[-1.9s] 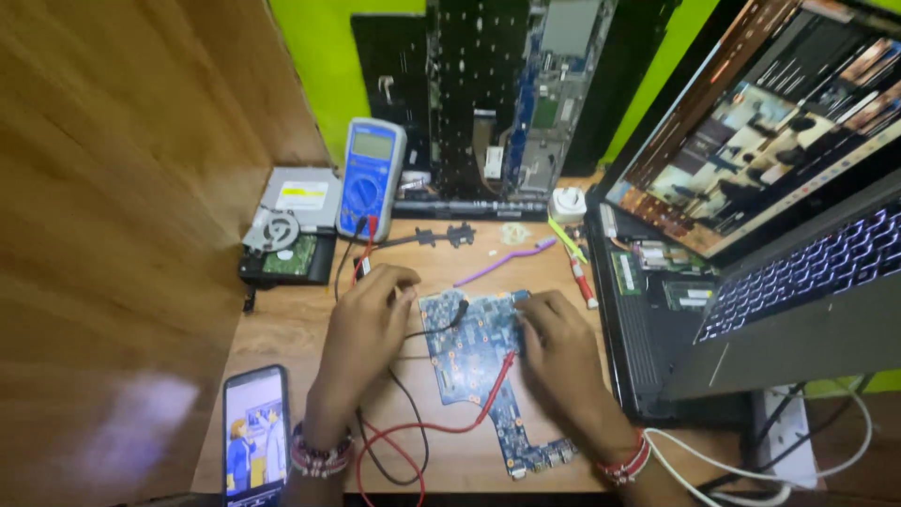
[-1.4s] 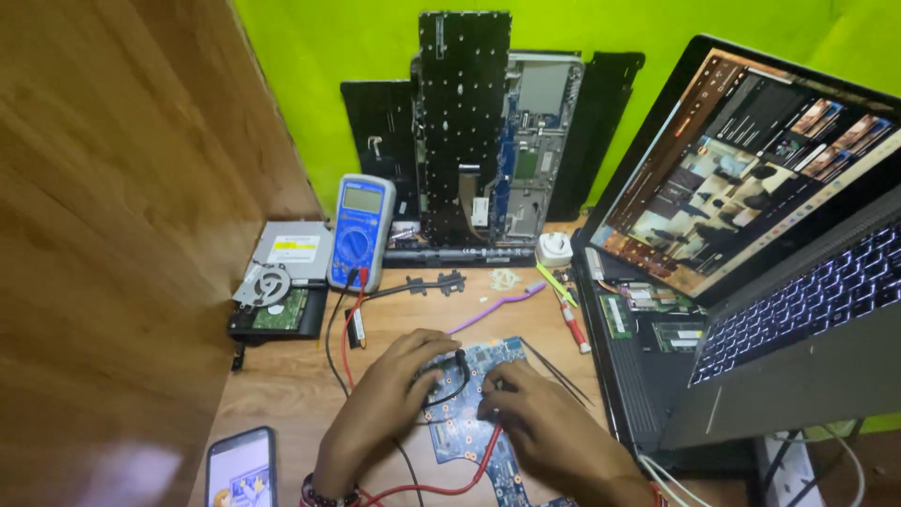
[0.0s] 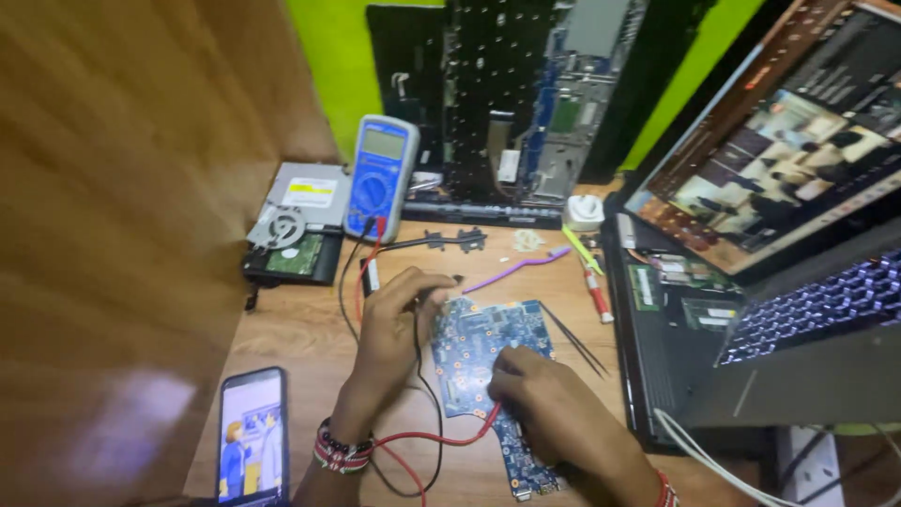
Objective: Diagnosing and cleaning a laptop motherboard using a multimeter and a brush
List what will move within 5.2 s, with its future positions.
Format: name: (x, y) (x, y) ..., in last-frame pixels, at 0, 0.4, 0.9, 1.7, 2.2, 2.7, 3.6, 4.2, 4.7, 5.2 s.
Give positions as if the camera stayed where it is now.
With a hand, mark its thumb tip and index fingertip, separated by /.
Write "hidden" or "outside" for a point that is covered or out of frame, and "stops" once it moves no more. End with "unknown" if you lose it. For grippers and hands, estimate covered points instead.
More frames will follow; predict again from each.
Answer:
red multimeter probe: (496, 404) (521, 327) (535, 306) (499, 311) (475, 314) (409, 332) (408, 328) (407, 284) (413, 293) (407, 296)
black multimeter probe: (439, 289) (429, 300) (506, 350) (472, 343) (447, 351) (414, 335) (410, 329) (407, 326) (417, 326) (411, 301)
black tweezers: (573, 338) (573, 338) (573, 338) (573, 338) (546, 338) (553, 318) (532, 301) (519, 354) (535, 343) (544, 338)
left hand: (440, 291)/(455, 288) (413, 295)/(433, 298) (465, 316)/(477, 287) (491, 362)/(512, 306) (455, 321)/(469, 311) (438, 291)/(439, 306) (432, 310)/(442, 305) (400, 315)/(428, 287) (406, 319)/(433, 298) (422, 344)/(421, 338)
right hand: (533, 421)/(503, 403) (514, 356)/(512, 344) (529, 334)/(513, 326) (498, 360)/(480, 354) (532, 330)/(519, 297) (576, 334)/(565, 314) (552, 321)/(534, 299) (518, 359)/(496, 329) (543, 351)/(522, 337) (533, 331)/(528, 327)

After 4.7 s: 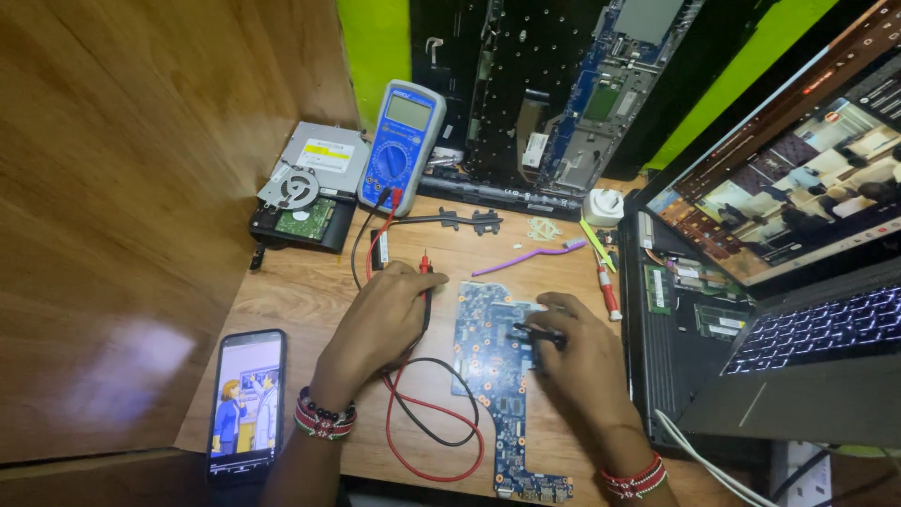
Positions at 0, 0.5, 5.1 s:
blue laptop motherboard: (500, 355) (504, 352) (516, 346)
black multimeter probe: (427, 304) (420, 278) (454, 291)
left hand: (417, 296)/(445, 277) (428, 322)/(428, 316) (459, 267)/(487, 301)
right hand: (550, 343)/(529, 327) (542, 322)/(537, 317) unknown

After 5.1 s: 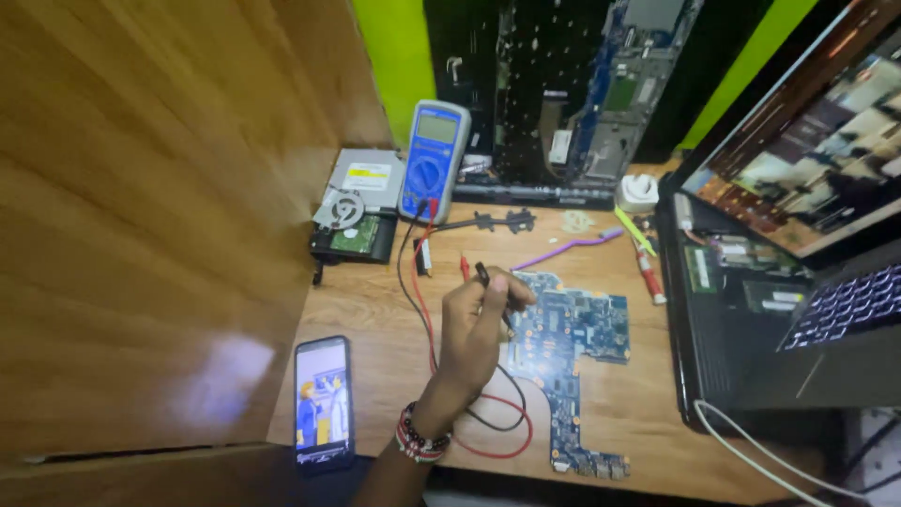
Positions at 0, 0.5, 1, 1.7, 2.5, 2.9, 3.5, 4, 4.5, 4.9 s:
black tweezers: hidden hidden hidden (618, 316) (599, 239) (590, 250) (609, 242) (622, 239) (594, 254) (588, 256)
purple toothbrush: (567, 246) (567, 246) (567, 246) (567, 246) (567, 246) (567, 246) (567, 246) (567, 246) (547, 253) (547, 253)
left hand: (496, 273)/(526, 302) (483, 272)/(516, 299) (493, 278)/(530, 298) (550, 317)/(542, 277) (543, 338)/(545, 297) (541, 340)/(544, 298) (541, 338)/(544, 297) (541, 338)/(543, 297) (544, 334)/(530, 286) (545, 335)/(531, 286)

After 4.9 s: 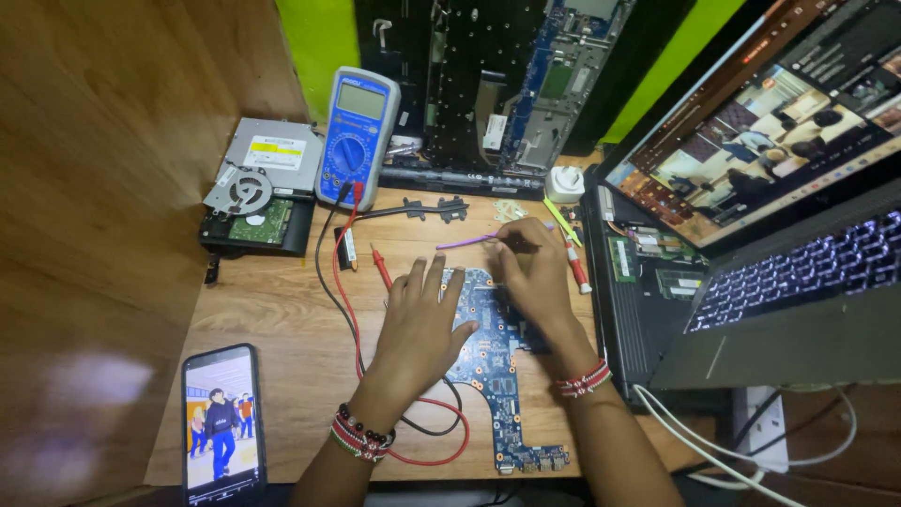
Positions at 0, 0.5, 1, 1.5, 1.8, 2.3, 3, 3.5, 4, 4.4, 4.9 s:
blue laptop motherboard: (489, 338) (489, 338) (489, 338) (489, 338) (490, 340) (454, 286) (445, 293) (448, 295) (440, 297) stops
black tweezers: (518, 244) (526, 232) (523, 228) (540, 229) (564, 235) (500, 293) (485, 304) (495, 296) (491, 309) (486, 307) (483, 307)
purple toothbrush: (481, 241) (492, 222) (488, 214) (496, 214) (498, 217) (478, 209) stops
left hand: (476, 326)/(461, 275) (470, 323)/(461, 273) (472, 332)/(463, 278) (470, 343)/(458, 265) (472, 330)/(434, 232) (394, 251)/(395, 225) (425, 260)/(415, 236) (424, 260)/(414, 238) (420, 242)/(413, 238) (410, 234)/(409, 239) (409, 233)/(408, 238)
right hand: (500, 245)/(500, 237) (507, 227)/(506, 225) (504, 222)/(502, 224) (521, 221)/(524, 212) (547, 215)/(540, 204) (473, 270)/(483, 259) (463, 287)/(476, 299) (480, 281)/(489, 292) (468, 294)/(481, 303) (457, 289)/(469, 301) (457, 284)/(466, 299)

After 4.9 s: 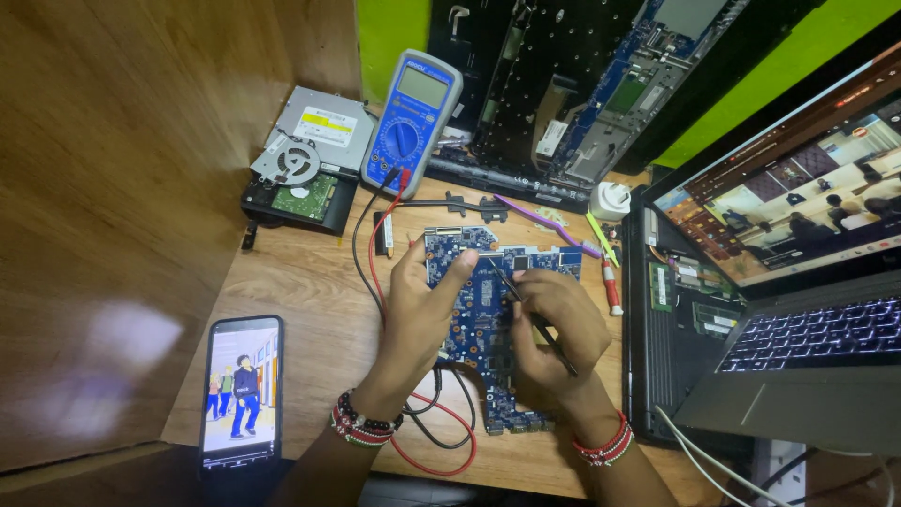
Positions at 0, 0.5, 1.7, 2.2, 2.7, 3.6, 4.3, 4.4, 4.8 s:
black tweezers: (536, 323) (533, 320) (532, 318) (559, 332) (600, 297) (598, 301) (632, 282) stops
right hand: (512, 296)/(519, 311) (510, 296)/(515, 311) (511, 298)/(515, 309) (543, 311)/(547, 319) (585, 296)/(588, 272) (586, 276)/(607, 267) (624, 267)/(603, 266) (617, 265)/(598, 266) (607, 267)/(592, 267)

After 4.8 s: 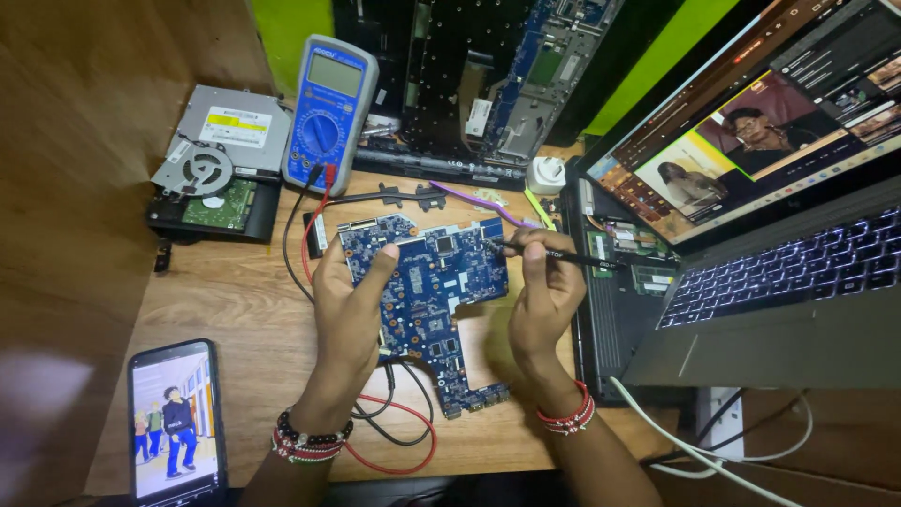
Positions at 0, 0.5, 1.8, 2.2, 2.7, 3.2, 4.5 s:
black tweezers: (559, 255) (559, 255) (566, 250) (559, 244) (551, 242) (554, 242) (465, 314)
left hand: (394, 239)/(384, 233) (394, 241)/(384, 232) (397, 242)/(388, 233) (401, 241)/(392, 233) (400, 241)/(391, 236) (386, 237)/(380, 233) (344, 235)/(383, 237)
right hand: (538, 243)/(524, 245) (540, 241)/(525, 243) (545, 238)/(528, 242) (550, 237)/(533, 242) (545, 236)/(537, 241) (553, 234)/(541, 238) (431, 294)/(432, 275)

